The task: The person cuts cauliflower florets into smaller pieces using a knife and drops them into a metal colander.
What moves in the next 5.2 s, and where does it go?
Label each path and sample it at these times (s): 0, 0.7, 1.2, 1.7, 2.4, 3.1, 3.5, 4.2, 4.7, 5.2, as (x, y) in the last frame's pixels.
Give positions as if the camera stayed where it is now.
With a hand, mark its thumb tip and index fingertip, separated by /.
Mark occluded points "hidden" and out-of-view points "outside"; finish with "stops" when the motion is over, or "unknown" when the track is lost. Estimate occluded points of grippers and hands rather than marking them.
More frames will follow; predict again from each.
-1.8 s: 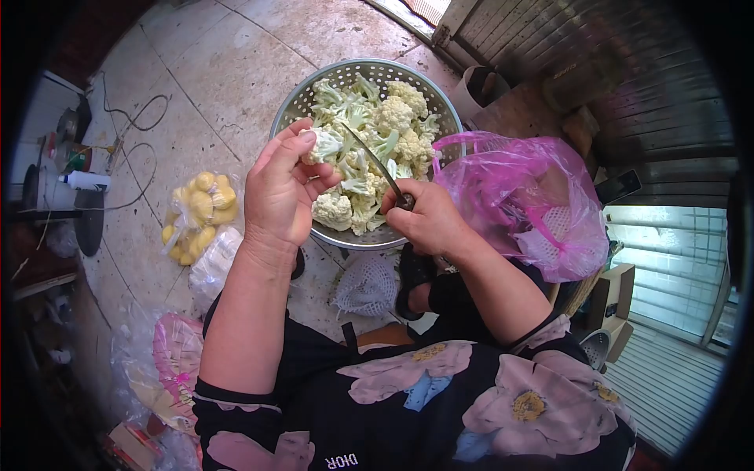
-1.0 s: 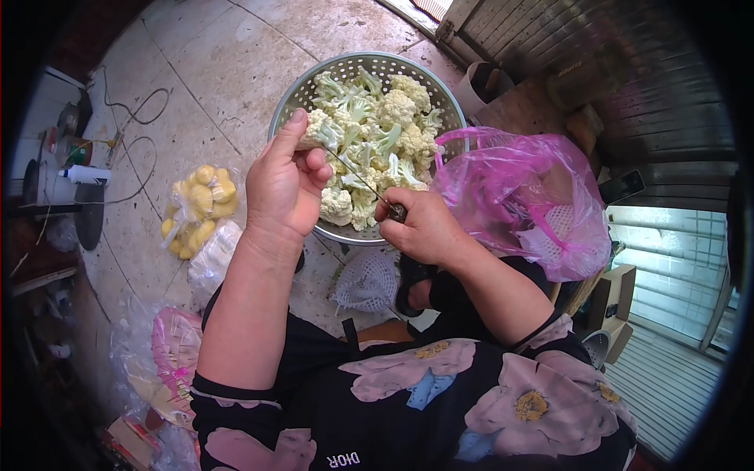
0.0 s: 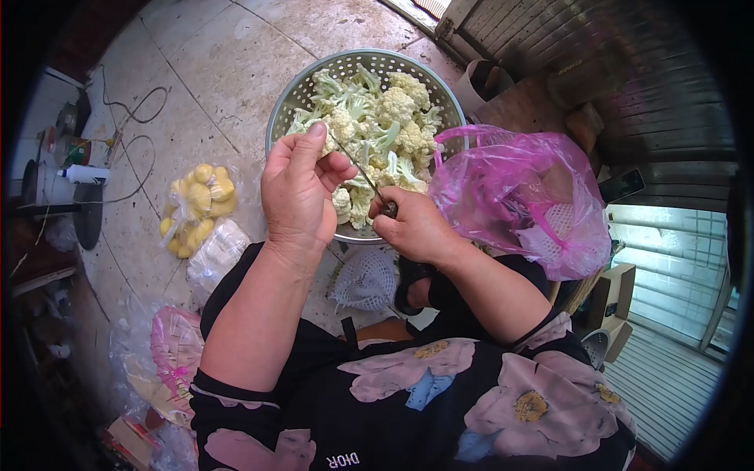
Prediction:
curved dark knife: (363, 174) (415, 126) (409, 93) (388, 83) (347, 158) (349, 158) (368, 156) (448, 97) (358, 141) (343, 155)
long-stemmed cauliflower floret: (396, 104) (396, 104) (391, 101) (340, 113) (286, 104) (299, 116) (285, 110) (336, 129) (305, 103) (301, 108)
left hand: (319, 126)/(317, 139) (306, 113)/(312, 111) (273, 107)/(277, 101) (325, 125)/(322, 124) (244, 101)/(281, 88) (262, 106)/(293, 104) (254, 103)/(273, 88) (302, 119)/(325, 112) (265, 101)/(290, 90) (259, 99)/(284, 96)
right hand: (377, 223)/(375, 216) (410, 174)/(410, 167) (394, 119)/(419, 99) (355, 141)/(378, 95) (383, 197)/(377, 177) (389, 199)/(384, 186) (395, 199)/(392, 192) (405, 140)/(405, 128) (388, 180)/(381, 162) (381, 199)/(374, 187)

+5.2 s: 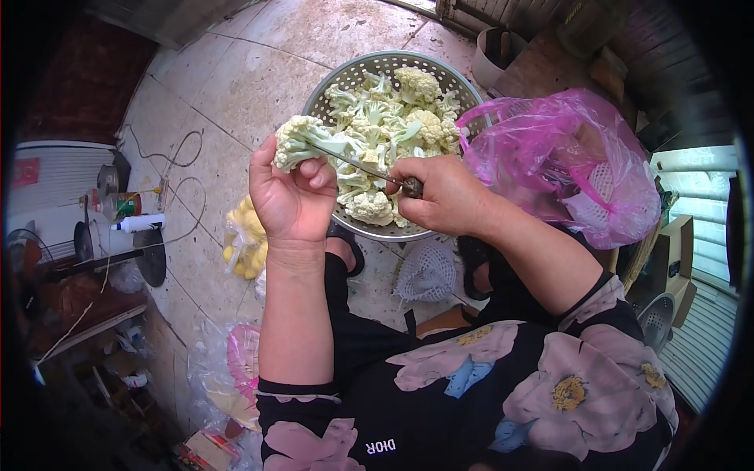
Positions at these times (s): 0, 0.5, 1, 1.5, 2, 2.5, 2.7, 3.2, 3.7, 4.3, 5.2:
curved dark knife: (360, 166) (365, 170) (375, 168) (395, 117) (411, 108) (410, 88) (401, 90) (404, 107) (357, 174) (365, 176) (372, 176)
long-stemmed cauliflower floret: (302, 140) (314, 145) (314, 151) (354, 163) (378, 178) (325, 165) (334, 160) (367, 146) (293, 146) (307, 147) (327, 154)
left hand: (266, 140)/(287, 132) (279, 144)/(303, 134) (290, 154)/(300, 136) (321, 160)/(332, 143) (351, 160)/(374, 150) (291, 162)/(315, 139) (302, 166)/(324, 132) (334, 154)/(362, 141) (257, 159)/(291, 134) (283, 151)/(306, 135) (310, 160)/(317, 133)
right hand: (405, 199)/(396, 189) (408, 203)/(400, 193) (413, 195)/(408, 186) (386, 178)/(389, 151) (394, 181)/(400, 175) (390, 149)/(400, 130) (385, 147)/(389, 118) (390, 163)/(394, 151) (396, 207)/(395, 197) (403, 204)/(398, 194) (409, 199)/(405, 187)

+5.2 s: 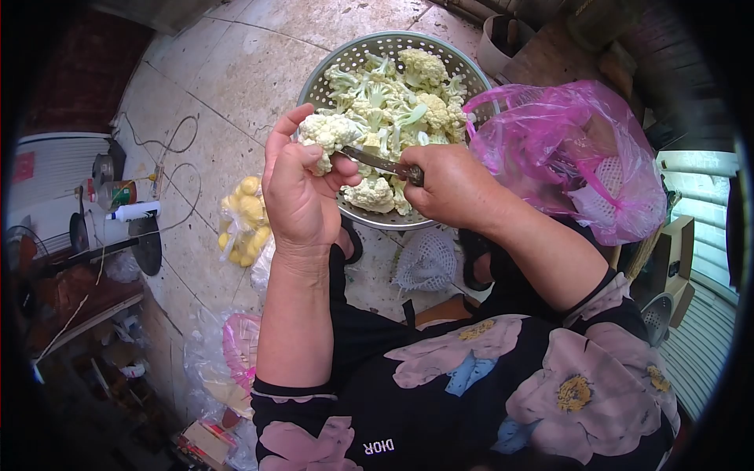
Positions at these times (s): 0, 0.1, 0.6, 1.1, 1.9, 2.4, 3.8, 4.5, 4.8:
curved dark knife: (375, 161) (376, 161) (388, 120) (420, 90) (366, 147) (366, 155) (680, 222) (447, 126) (385, 145)
long-stemmed cauliflower floret: (326, 137) (328, 138) (302, 141) (380, 155) (306, 132) (306, 133) (333, 106) (333, 105) (316, 116)
left hand: (308, 143)/(316, 114) (304, 142)/(313, 114) (269, 141)/(277, 122) (361, 144)/(374, 138) (302, 126)/(303, 124) (301, 128)/(296, 122) (316, 117)/(327, 87) (293, 113)/(317, 93) (279, 112)/(312, 92)
right hand: (414, 186)/(409, 174) (415, 187)/(410, 174) (416, 167)/(417, 155) (400, 151)/(410, 154) (401, 185)/(404, 177) (400, 190)/(405, 183) (644, 427)/outside (424, 239)/(403, 227) (397, 217)/(387, 208)

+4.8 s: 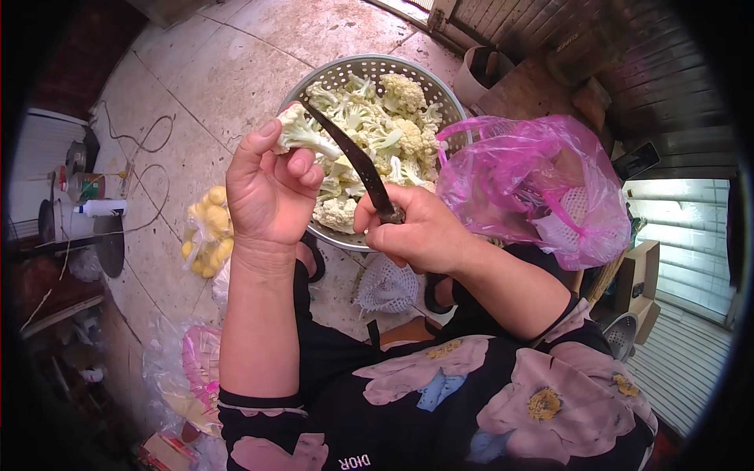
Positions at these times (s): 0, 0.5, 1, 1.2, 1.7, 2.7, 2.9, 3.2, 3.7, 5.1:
curved dark knife: (363, 167) (340, 184) (346, 176) (348, 173) (353, 174) (355, 174) (365, 154) (421, 103) (401, 69) (348, 173)
long-stemmed cauliflower floret: (300, 132) (282, 138) (295, 130) (299, 130) (307, 137) (280, 148) (297, 129) hidden hidden hidden
large cauliflower floret: (402, 93) (402, 93) (402, 93) (402, 93) (402, 93) (402, 93) (402, 93) (402, 93) (396, 92) (290, 141)
left hand: (265, 124)/(299, 108) (254, 116)/(270, 123) (267, 125)/(286, 127) (270, 127)/(289, 128) (278, 134)/(295, 133) (264, 144)/(265, 140) (271, 133)/(273, 123) (262, 122)/(274, 110) (263, 125)/(273, 116) (257, 134)/(296, 120)
right hand: (369, 239)/(361, 229) (371, 240)/(365, 230) (375, 221)/(370, 210) (377, 218)/(373, 209) (382, 221)/(378, 214) (387, 213)/(386, 207) (387, 200)/(387, 195) (411, 122)/(419, 110) (401, 101)/(419, 82) (391, 206)/(390, 192)

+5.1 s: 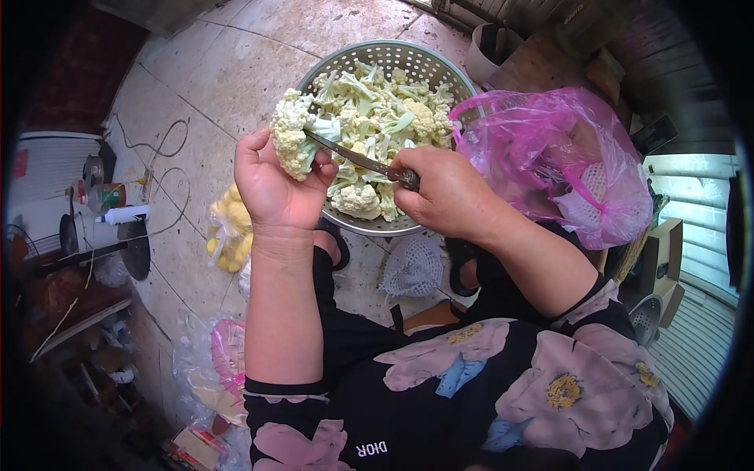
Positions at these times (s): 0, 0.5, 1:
curved dark knife: (358, 159) (370, 163) (380, 161)
large cauliflower floret: (298, 133) (307, 138) (319, 137)
left hand: (263, 129)/(301, 112) (262, 112)/(294, 106) (272, 120)/(284, 116)
right hand: (403, 189)/(402, 175) (414, 185)/(410, 169) (422, 184)/(416, 176)

